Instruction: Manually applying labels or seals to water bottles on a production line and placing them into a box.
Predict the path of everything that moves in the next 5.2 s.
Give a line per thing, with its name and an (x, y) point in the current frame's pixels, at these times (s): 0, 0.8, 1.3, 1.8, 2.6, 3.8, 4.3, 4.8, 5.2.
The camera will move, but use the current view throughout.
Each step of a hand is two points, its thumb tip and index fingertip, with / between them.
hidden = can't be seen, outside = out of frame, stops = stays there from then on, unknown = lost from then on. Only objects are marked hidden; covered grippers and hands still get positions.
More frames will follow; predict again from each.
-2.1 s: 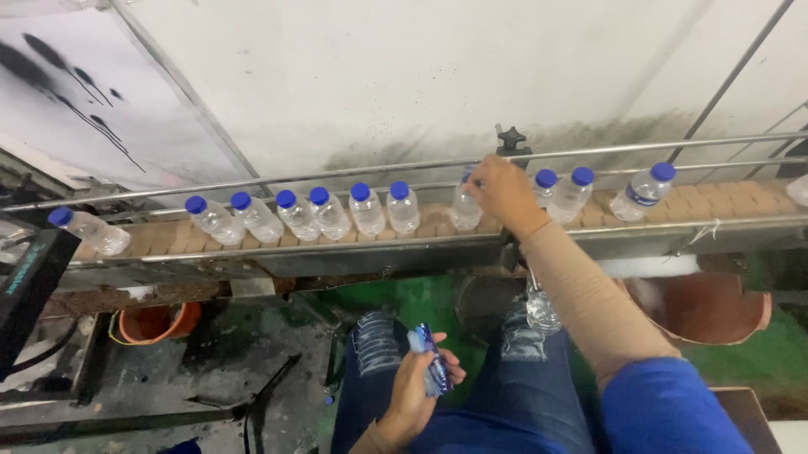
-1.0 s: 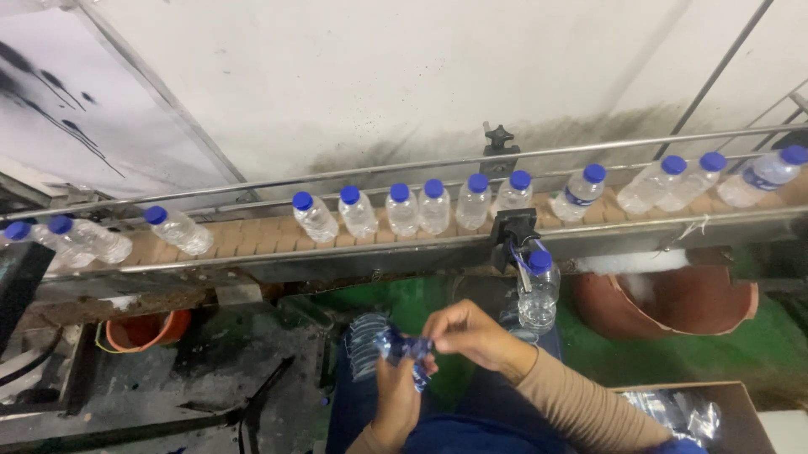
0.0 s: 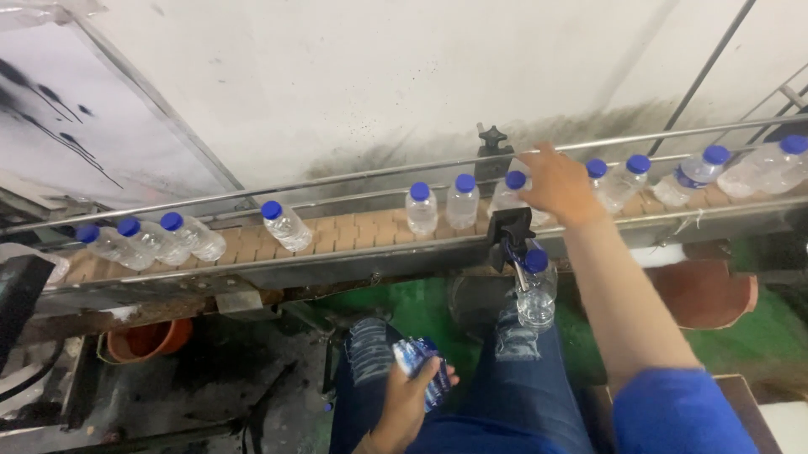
stack of blue labels: (423, 368) (431, 371) (437, 373) (450, 377) (418, 362) (453, 373) (430, 358) (426, 366) (426, 364)
blue sleeve label: (526, 184) (669, 186) (669, 186) (669, 186) hidden hidden hidden hidden hidden
blue sleeve label: hidden (521, 174) (564, 187) (625, 187) (625, 187) hidden hidden hidden hidden
blue sleeve label: hidden hidden hidden hidden (441, 336) (613, 195) (781, 177) stops
blue sleeve label: hidden hidden hidden hidden hidden hidden (456, 346) (480, 361) (497, 315)
left hand: (436, 357)/(435, 356) (432, 361)/(445, 349) (438, 362)/(452, 353) (463, 366)/(470, 369) (435, 344)/(429, 335) (465, 359)/(468, 359) (450, 349)/(446, 348) (456, 357)/(452, 358) (447, 349)/(440, 350)
right hand: (518, 194)/(516, 155) (519, 192)/(521, 191) (574, 194)/(566, 180) (495, 202)/(489, 183) (432, 346)/(421, 296) (600, 205)/(598, 180) (466, 352)/(455, 297) (459, 357)/(457, 340) (477, 315)/(481, 321)

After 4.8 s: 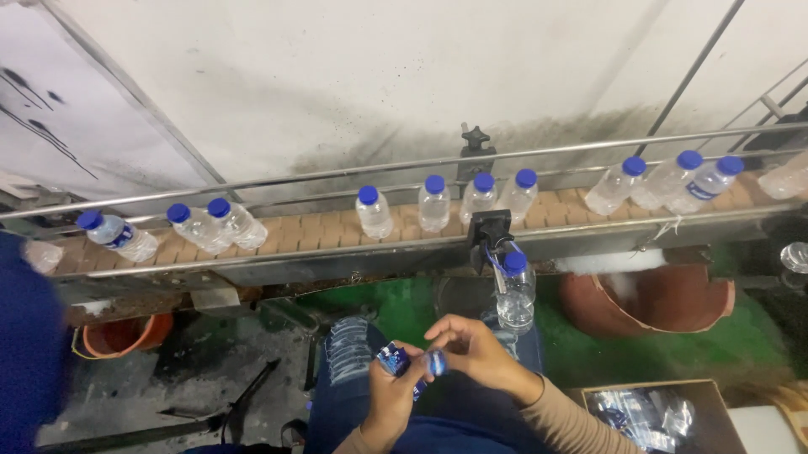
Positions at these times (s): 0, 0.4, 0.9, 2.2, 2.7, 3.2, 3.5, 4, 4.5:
stack of blue labels: (398, 366) (398, 363) (433, 384) (408, 370) (431, 385) (412, 372) (399, 366) (391, 367) (350, 362)
blue sleeve label: (436, 363) (441, 318) (536, 186) (692, 183) (692, 183) (692, 183) hidden hidden hidden
blue sleeve label: hidden hidden hidden (426, 335) (488, 186) (586, 194) stops
blue sleeve label: hidden hidden hidden hidden hidden hidden (405, 345) (382, 364) (323, 363)
left hand: (428, 356)/(424, 358) (420, 349)/(413, 350) (437, 372)/(454, 360) (418, 350)/(421, 348) (436, 374)/(452, 363) (426, 360)/(423, 363) (407, 352)/(416, 345) (400, 356)/(402, 344) (370, 355)/(367, 348)
right hand: (430, 357)/(428, 340) (447, 316)/(451, 322) (537, 193)/(524, 164) (435, 318)/(435, 321) (483, 203)/(478, 171) (518, 194)/(522, 168) (415, 360)/(418, 350) (403, 274)/(407, 276) (385, 368)/(388, 359)

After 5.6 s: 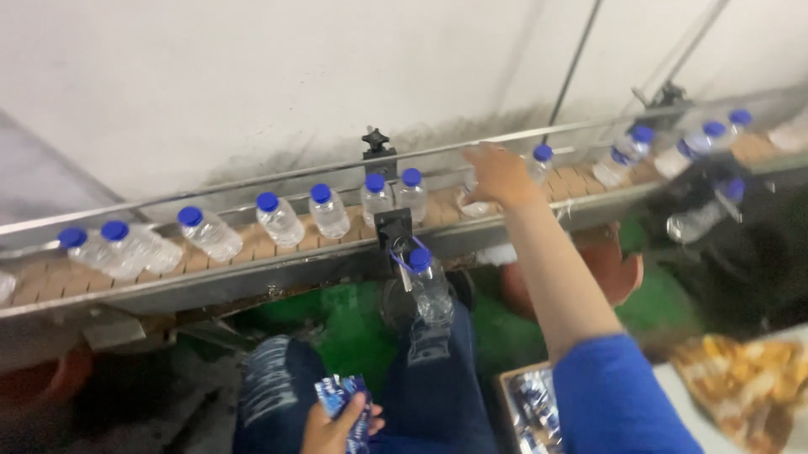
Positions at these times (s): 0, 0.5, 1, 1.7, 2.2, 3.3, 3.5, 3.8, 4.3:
stack of blue labels: (345, 406) (356, 395) outside (352, 400) (325, 381) (343, 420) (343, 419) (339, 418) (311, 379)
blue sleeve label: (472, 189) (480, 164) (480, 164) (480, 164) (480, 164) (480, 164) hidden hidden hidden
blue sleeve label: hidden (370, 393) (426, 188) (535, 164) (667, 135) (667, 135) (667, 135) (667, 135) hidden
blue sleeve label: hidden hidden hidden hidden (350, 392) (512, 153) (532, 168) (556, 184) (588, 163)
left hand: (362, 396)/(368, 398) (375, 376)/(370, 376) outside (371, 393)/(360, 392) (353, 377)/(351, 368) (357, 423)/(367, 420) (362, 421)/(365, 423) (360, 416)/(362, 421) (347, 375)/(340, 379)
right hand: (464, 204)/(460, 149) (385, 403)/(392, 392) (425, 182)/(432, 182) (466, 175)/(481, 143) (365, 397)/(371, 390) (531, 153)/(518, 154) (535, 180)/(536, 163) (548, 198)/(560, 178) (336, 384)/(332, 360)

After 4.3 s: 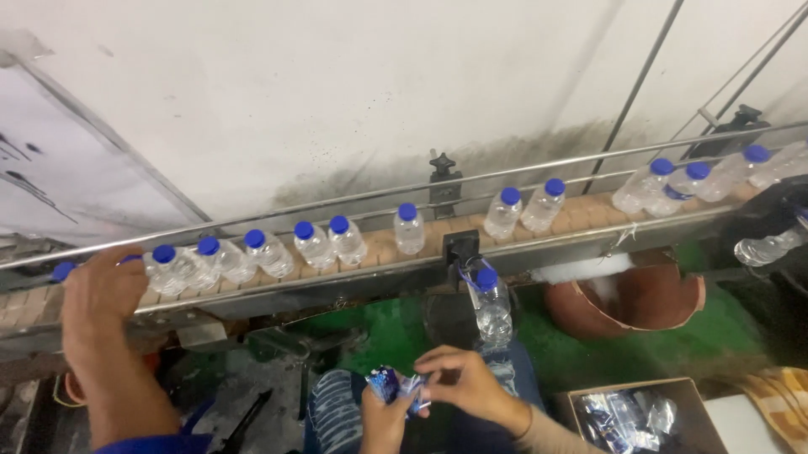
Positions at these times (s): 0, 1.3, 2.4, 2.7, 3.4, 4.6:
stack of blue labels: (388, 386) (408, 402) (447, 421) (437, 417) (438, 416) (373, 380)
blue sleeve label: (414, 386) hidden (674, 190) (674, 190) (674, 190) hidden
blue sleeve label: hidden hidden (516, 200) (549, 186) (616, 176) hidden
left hand: (421, 385)/(414, 388) (424, 397)/(424, 398) (461, 428)/(468, 429) (454, 420)/(464, 433) (453, 417)/(457, 419) (382, 358)/(394, 353)
right hand: (420, 393)/(415, 370) (496, 213)/(507, 182) (524, 207)/(508, 184) (546, 195)/(545, 159) (621, 177)/(612, 176) (387, 353)/(381, 353)

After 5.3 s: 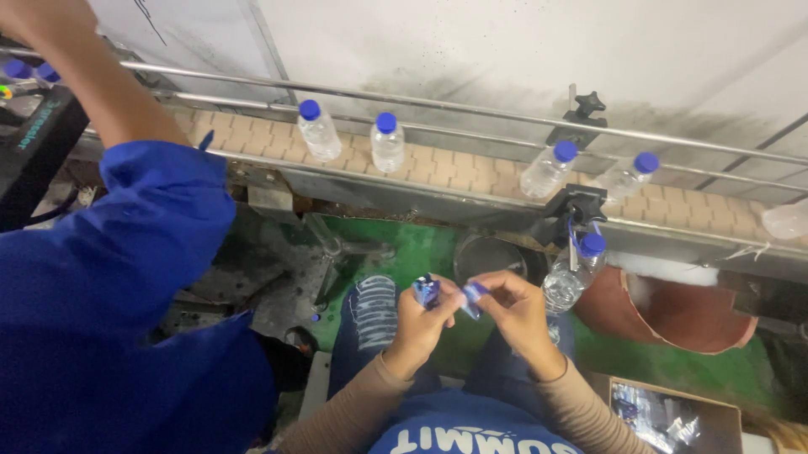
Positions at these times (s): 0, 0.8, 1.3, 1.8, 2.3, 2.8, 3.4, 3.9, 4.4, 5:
stack of blue labels: (427, 294) (430, 321) (426, 313) (427, 306) (447, 329) (462, 336) (470, 328) (462, 311) (480, 350) (467, 305)
blue sleeve label: (472, 298) (473, 152) (535, 175) outside outside outside outside outside outside hidden
blue sleeve label: hidden hidden hidden (503, 292) (625, 134) (669, 167) (800, 177) outside stops
blue sleeve label: hidden hidden hidden hidden hidden hidden hidden (683, 309) (647, 163) outside
left hand: (464, 295)/(454, 293) (444, 317)/(449, 316) (443, 310)/(439, 307) (443, 297)/(448, 299) (453, 321)/(471, 312) (479, 331)/(488, 349) (487, 325)/(489, 321) (481, 301)/(479, 297) (489, 349)/(501, 353) (491, 309)/(484, 298)
right hand: (470, 296)/(476, 288) (476, 167)/(464, 138) (518, 193)/(523, 140) (479, 297)/(467, 307) (601, 155)/(615, 144) (652, 182)/(659, 139) (689, 200)/(739, 145) (541, 308)/(530, 309) (589, 179)/(578, 152) (526, 305)/(523, 255)

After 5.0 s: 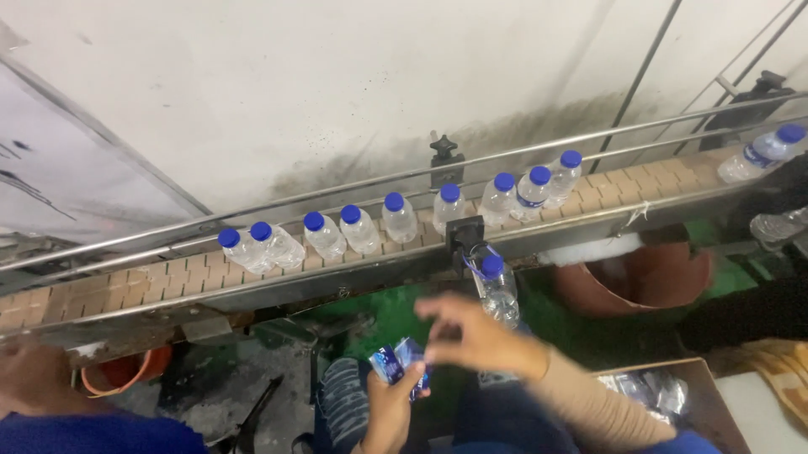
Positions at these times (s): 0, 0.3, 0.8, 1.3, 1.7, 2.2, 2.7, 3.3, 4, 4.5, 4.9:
stack of blue labels: (399, 368) (389, 362) (426, 375) (445, 376) (419, 364) (423, 372) (424, 376) (428, 376) (441, 379) (429, 383) (442, 382)
blue sleeve label: (409, 354) (429, 364) (547, 186) (589, 192) (790, 155) (790, 155) (790, 155) (790, 155) hidden hidden hidden
blue sleeve label: hidden hidden hidden hidden (443, 349) (576, 224) (625, 161) (655, 158) (769, 138) stops
clear water bottle with blue cap: (241, 251) (241, 251) (241, 251) (241, 251) (241, 251) (241, 251) (241, 251) (241, 251) (241, 251) (706, 157) (546, 173)
left hand: (421, 363)/(414, 354) (414, 352)/(410, 360) (426, 367)/(446, 356) (459, 370)/(470, 379) (438, 358)/(428, 361) (441, 359)/(438, 366) (441, 361)/(439, 370) (445, 362)/(447, 369) (454, 373)/(457, 376) (441, 374)/(444, 380) (454, 377)/(456, 379)
right hand: (426, 358)/(416, 308) (430, 376)/(425, 369) (538, 185)/(534, 188) (578, 203)/(578, 176) (461, 354)/(449, 314) (518, 229)/(513, 237) (577, 174)/(584, 176) (627, 180)/(619, 163) (578, 182)/(600, 135) (717, 157)/(719, 147) (550, 176)/(545, 164)

